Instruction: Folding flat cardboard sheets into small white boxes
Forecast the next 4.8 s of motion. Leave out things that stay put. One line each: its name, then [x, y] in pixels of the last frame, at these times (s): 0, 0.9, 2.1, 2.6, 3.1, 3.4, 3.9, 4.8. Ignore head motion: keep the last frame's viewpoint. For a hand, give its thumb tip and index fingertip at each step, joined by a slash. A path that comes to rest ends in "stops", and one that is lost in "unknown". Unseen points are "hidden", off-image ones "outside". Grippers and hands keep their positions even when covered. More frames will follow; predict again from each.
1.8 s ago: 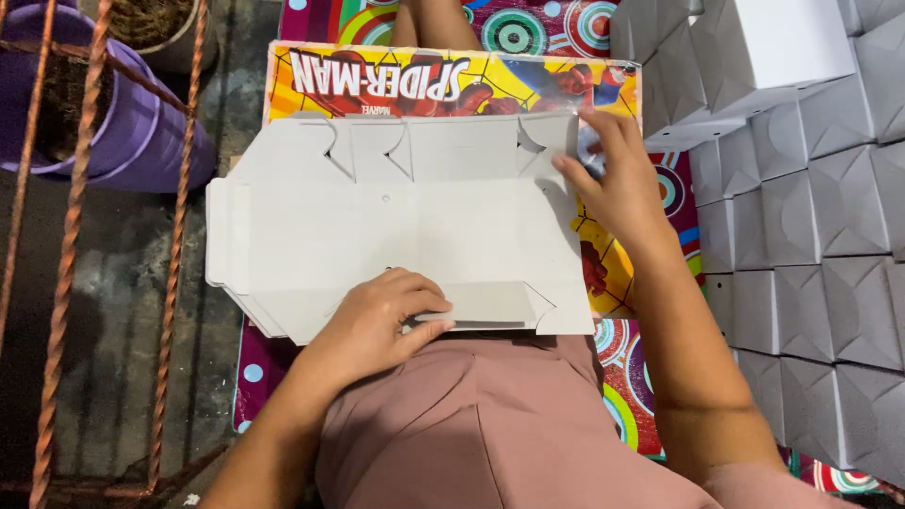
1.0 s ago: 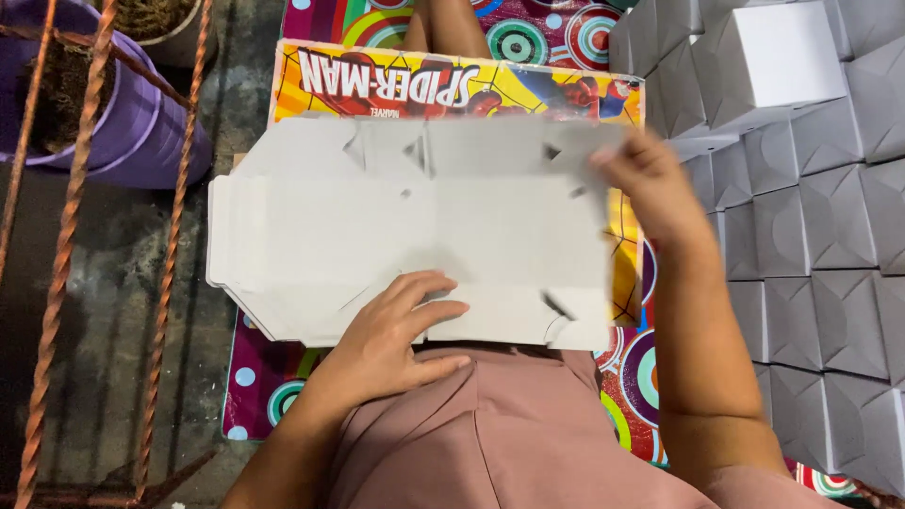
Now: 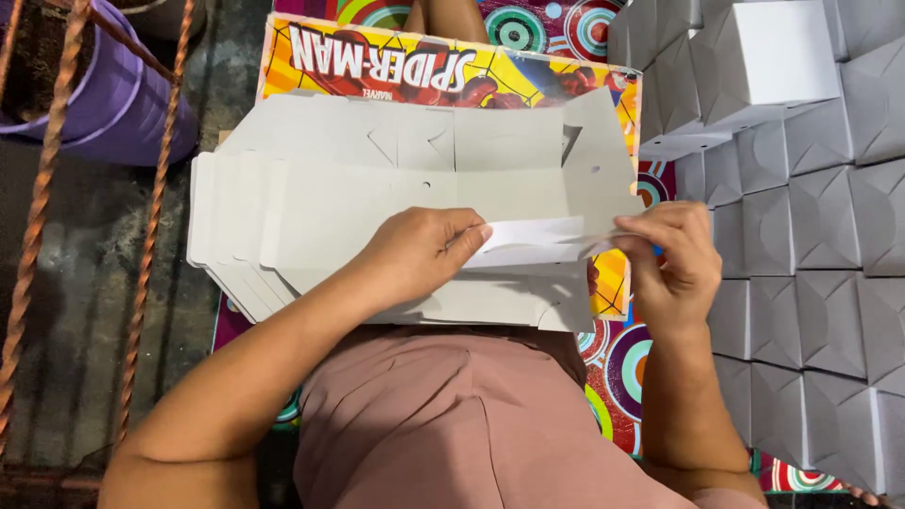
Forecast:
white cardboard sheet folded into a box: [460, 195] [438, 202] [497, 189] [507, 223] [460, 243] [486, 241] [487, 236] [482, 242]
left hand: [480, 233]/[479, 247] [407, 358]/[405, 347] [520, 268]/[520, 252] [413, 302]/[440, 313] [497, 309]/[515, 282] [494, 276]/[451, 299] [497, 277]/[456, 310] [478, 320]/[454, 280]
right hand: [614, 233]/[618, 222] [579, 234]/[604, 207] [539, 259]/[546, 253] [798, 254]/[776, 206] [500, 308]/[544, 250] [616, 330]/[541, 258] [524, 288]/[534, 240] [489, 326]/[493, 267]

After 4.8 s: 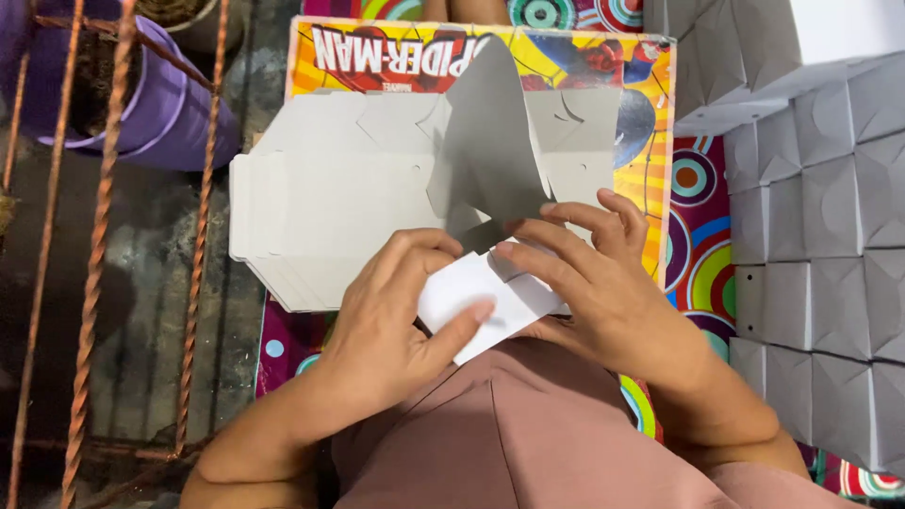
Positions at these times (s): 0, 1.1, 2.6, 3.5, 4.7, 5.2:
white cardboard sheet folded into a box: [491, 226] [522, 203] [489, 200] [479, 226] [507, 251] [500, 248]
left hand: [485, 305]/[463, 266] [363, 262]/[246, 205] [425, 230]/[489, 208] [509, 296]/[382, 185] [531, 327]/[448, 240] [518, 356]/[421, 192]
right hand: [502, 312]/[503, 252] [525, 286]/[581, 256] [535, 269]/[585, 215] [624, 347]/[586, 223] [550, 270]/[557, 222] [586, 364]/[551, 202]

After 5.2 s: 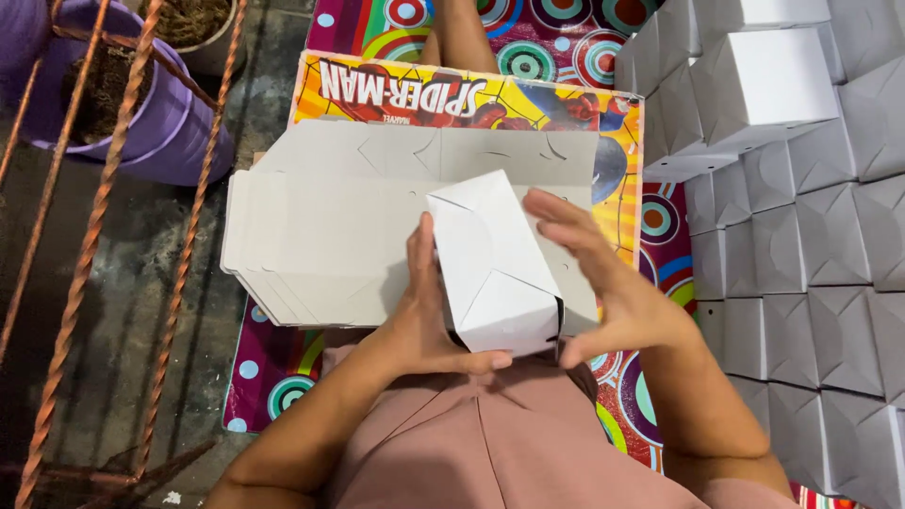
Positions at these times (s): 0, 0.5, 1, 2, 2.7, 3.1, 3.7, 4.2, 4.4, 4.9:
white cardboard sheet folded into a box: [492, 264] [538, 225] [552, 222] [711, 195] [673, 220] [675, 189] [690, 196] [684, 193] [693, 191] [693, 191]
left hand: [504, 369]/[420, 210] [503, 302]/[436, 204] [486, 314]/[443, 199] [548, 300]/[503, 234] [474, 283]/[456, 232] [477, 288]/[470, 245] [499, 309]/[502, 278] [504, 329]/[509, 285] [501, 308]/[499, 290] [479, 260]/[469, 263]
right hand: [569, 372]/[541, 223] [503, 310]/[582, 194] [501, 313]/[594, 197] [699, 267]/[695, 235] [658, 245]/[692, 260] [638, 218]/[654, 210] [632, 225]/[647, 217] [651, 238]/[661, 233] [667, 250]/[673, 240] [605, 291]/[591, 290]

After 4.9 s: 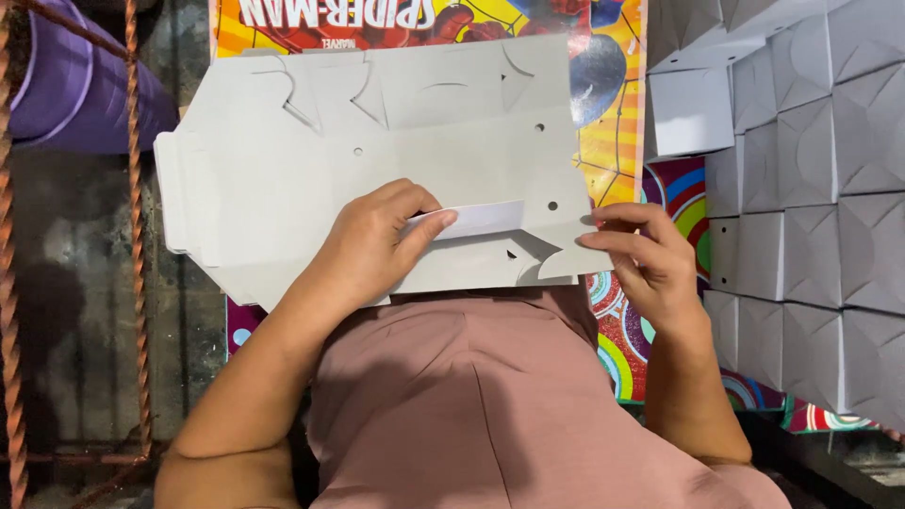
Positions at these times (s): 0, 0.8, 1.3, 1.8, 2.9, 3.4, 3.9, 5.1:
white cardboard sheet folded into a box: [389, 167] [407, 171] [421, 175] [416, 135] [468, 137] [472, 190] [502, 205] [513, 211]
left hand: [449, 219]/[439, 223] [495, 233]/[485, 243] [386, 304]/[290, 281] [471, 227]/[479, 194] [469, 259]/[478, 252] [452, 323]/[470, 211] [454, 280]/[495, 231] [490, 262]/[506, 259]
right hand: [600, 237]/[584, 238] [529, 235]/[531, 222] [602, 225]/[616, 214] [566, 220]/[571, 210] [739, 202]/[756, 179] [544, 270]/[547, 218] [717, 186]/[685, 118] [555, 247]/[542, 213]

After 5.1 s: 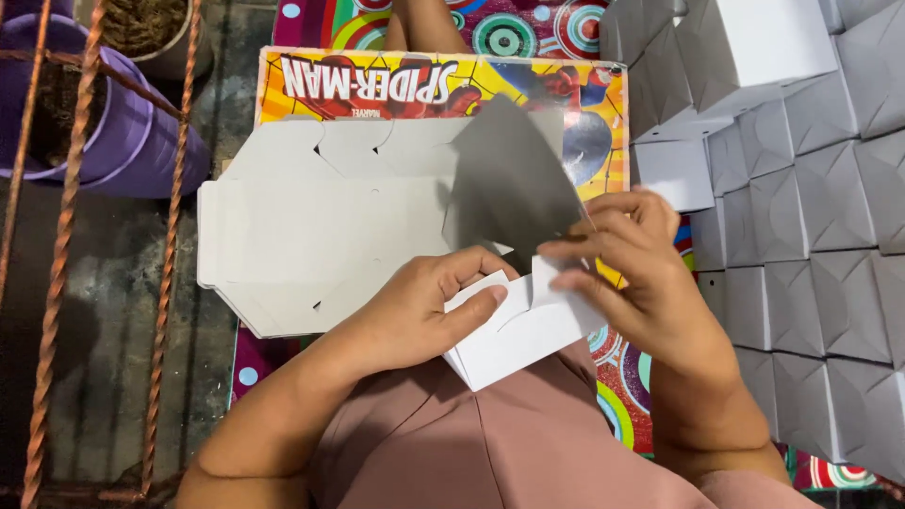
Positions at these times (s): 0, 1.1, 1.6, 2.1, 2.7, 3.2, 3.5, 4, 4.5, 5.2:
white cardboard sheet folded into a box: [516, 254] [514, 250] [512, 245] [514, 249] [511, 251] [516, 249] [541, 220] [505, 196] [489, 199] [485, 203]
left hand: [499, 293]/[513, 292] [443, 296]/[451, 295] [443, 272]/[431, 259] [459, 271]/[441, 255] [479, 291]/[477, 239] [469, 302]/[473, 220] [403, 272]/[497, 239] [407, 275]/[470, 235] [386, 252]/[448, 217] [424, 270]/[472, 234]
right hand: [556, 280]/[544, 251] [532, 367]/[531, 268] [524, 353]/[529, 271] [520, 352]/[533, 278] [513, 353]/[530, 277] [524, 339]/[551, 274] [517, 329]/[600, 287] [501, 316]/[550, 248] [629, 302]/[674, 278] [543, 270]/[563, 245]

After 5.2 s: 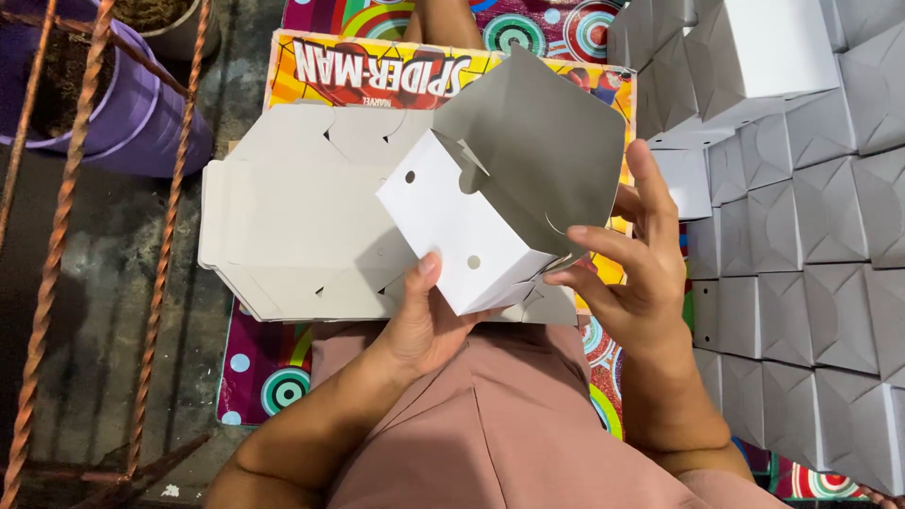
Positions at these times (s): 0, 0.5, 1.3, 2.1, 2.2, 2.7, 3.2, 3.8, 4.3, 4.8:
white cardboard sheet folded into a box: [498, 191] [485, 213] [517, 250] [520, 259] [522, 263] [523, 263] [528, 227] [545, 220] [547, 215] [597, 193]
left hand: [434, 254]/[480, 224] [438, 259]/[493, 231] [507, 344]/[436, 227] [502, 334]/[466, 244] [501, 338]/[467, 251] [507, 358]/[452, 209] [521, 305]/[468, 213] [519, 318]/[486, 206] [536, 315]/[481, 195] [541, 264]/[502, 218]
right hand: [552, 260]/[574, 235] [528, 294]/[585, 231] [592, 258]/[603, 210] [574, 253]/[541, 265] [574, 242]/[579, 196] [583, 361]/[562, 213] [519, 303]/[597, 200] [524, 298]/[613, 193] [516, 318]/[570, 212] [630, 262]/[646, 214]

